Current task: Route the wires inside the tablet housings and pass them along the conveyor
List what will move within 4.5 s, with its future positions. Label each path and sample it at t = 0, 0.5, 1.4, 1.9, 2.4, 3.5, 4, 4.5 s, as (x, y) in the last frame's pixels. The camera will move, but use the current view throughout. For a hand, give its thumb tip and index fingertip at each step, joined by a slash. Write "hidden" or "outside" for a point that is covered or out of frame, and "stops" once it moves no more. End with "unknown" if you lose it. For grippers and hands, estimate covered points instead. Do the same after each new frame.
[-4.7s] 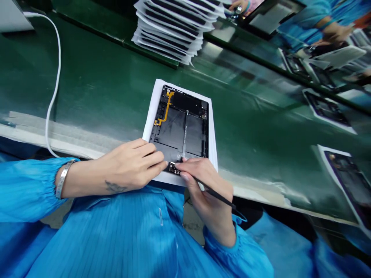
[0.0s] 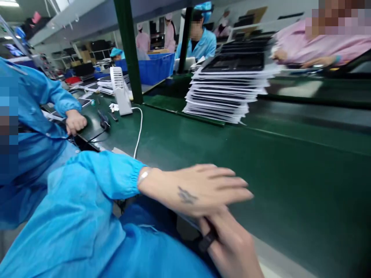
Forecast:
black tablet housing on white sheet: hidden hidden hidden hidden hidden (243, 214) (236, 205) (236, 201)
black pry tool: (208, 239) (198, 239) hidden hidden outside hidden (197, 245) (209, 256)
left hand: (209, 201)/(231, 184) (181, 203)/(206, 198) (231, 249)/(270, 262) (241, 252)/(259, 250) (240, 251)/(264, 253) (191, 214)/(196, 214) (192, 192)/(191, 195) (196, 189)/(188, 192)
right hand: (196, 212)/(190, 209) (196, 210)/(193, 223) unknown

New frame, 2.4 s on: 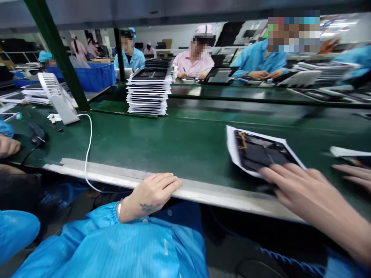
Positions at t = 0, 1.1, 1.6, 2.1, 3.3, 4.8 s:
black tablet housing on white sheet: (264, 153) (160, 159) (158, 157) (157, 155) (152, 143) (159, 145)
black pry tool: (265, 188) hidden (150, 202) (157, 203) (147, 188) (140, 196)
left hand: (171, 188)/(182, 183) (142, 183)/(146, 181) (142, 168)/(141, 171) (143, 164)/(139, 169) (134, 165)/(135, 165) (127, 174)/(136, 169)
right hand: (258, 174)/(250, 176) (158, 181)/(155, 186) (160, 185)/(152, 189) (156, 185)/(152, 188) (144, 172)/(140, 176) (143, 177)/(138, 173)

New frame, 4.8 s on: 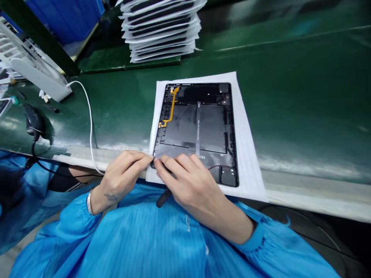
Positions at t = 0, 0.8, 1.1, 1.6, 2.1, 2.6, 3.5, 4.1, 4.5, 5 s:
black tablet housing on white sheet: (197, 133) (187, 128) (184, 126) (181, 128) (181, 126) (181, 127) (183, 129) (186, 135) (189, 133) (186, 129)
black pry tool: (164, 198) hidden hidden hidden hidden hidden hidden (213, 228) (198, 221) (202, 171)
left hand: (142, 165)/(153, 159) (161, 171)/(163, 142) (163, 171)/(166, 140) (164, 171)/(165, 140) (163, 169)/(165, 141) (162, 171)/(164, 140) (161, 170)/(164, 140) (155, 170)/(160, 161) (156, 171)/(162, 161) (167, 184)/(171, 165)
right hand: (165, 170)/(157, 161) (183, 161)/(162, 150) (172, 164)/(160, 159) (167, 165)/(160, 163) (159, 167)/(165, 171) (163, 166)/(161, 166) (161, 168)/(160, 166) (180, 202)/(172, 183) (182, 184)/(171, 174) (175, 163)/(167, 168)

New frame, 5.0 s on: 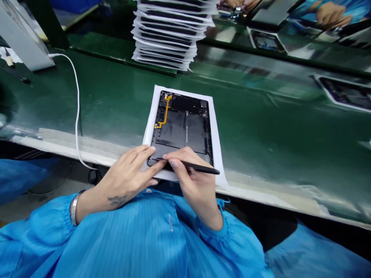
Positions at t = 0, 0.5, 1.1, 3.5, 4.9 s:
black tablet housing on white sheet: (183, 130) (184, 131) (180, 132) hidden outside
black pry tool: (194, 166) (186, 171) (213, 184) (171, 173) (324, 177)
left hand: (156, 178)/(162, 160) (154, 176)/(160, 163) (147, 174)/(160, 165) unknown
right hand: (171, 157)/(164, 162) (163, 161)/(156, 165) (187, 169)/(180, 169) (174, 158)/(169, 164) (333, 179)/(315, 179)

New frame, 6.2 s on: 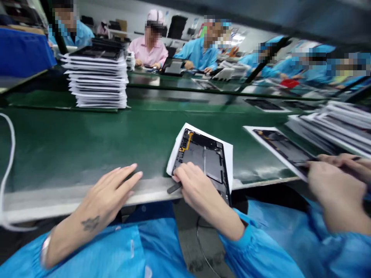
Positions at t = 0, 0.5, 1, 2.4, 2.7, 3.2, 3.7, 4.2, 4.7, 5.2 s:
black tablet housing on white sheet: (203, 162) (175, 169) (171, 166) (96, 162) (102, 160) (109, 159) (115, 159) stops
black pry tool: (174, 188) (181, 218) (167, 216) (114, 217) (109, 216) (112, 218) (105, 225) (105, 226) (108, 225) (102, 221)
left hand: (129, 189)/(140, 173) (144, 188)/(145, 188) (138, 186)/(140, 192) (92, 197)/(99, 200) (90, 192)/(94, 189) (94, 188)/(96, 190) (92, 196)/(95, 194) (83, 201)/(93, 190) (94, 191)/(94, 194) (92, 190)/(94, 189)
right hand: (181, 174)/(177, 180) (175, 199)/(171, 201) (169, 198)/(162, 199) (108, 193)/(101, 195) (109, 191)/(100, 197) (110, 192)/(99, 191) (104, 197)/(99, 191) (105, 200)/(99, 191) (104, 197)/(99, 193) (104, 189)/(100, 195)

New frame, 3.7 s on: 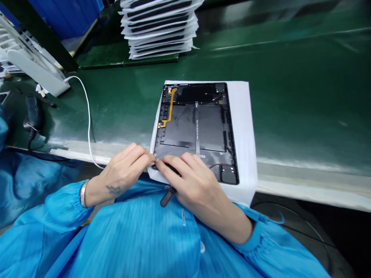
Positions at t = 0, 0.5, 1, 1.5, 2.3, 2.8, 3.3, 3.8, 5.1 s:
black tablet housing on white sheet: (196, 131) (196, 132) (196, 133) (197, 131) (196, 132) (196, 132) (193, 130) (179, 132) (181, 128)
black pry tool: (168, 196) (167, 197) (171, 197) (164, 191) (171, 197) (165, 195) (181, 183) hidden hidden
left hand: (152, 163)/(154, 162) (143, 166)/(153, 159) (154, 160)/(153, 162) (153, 159)/(154, 158) (153, 159)/(154, 162) (148, 162)/(154, 159) (145, 174)/(158, 163) (158, 169)/(162, 144) (158, 169)/(162, 146)
right hand: (166, 170)/(158, 161) (166, 172)/(158, 160) (165, 169)/(158, 162) (165, 161)/(160, 164) (165, 171)/(158, 163) (163, 171)/(156, 162) (159, 199)/(165, 150) (177, 165)/(156, 157) (161, 171)/(162, 168)

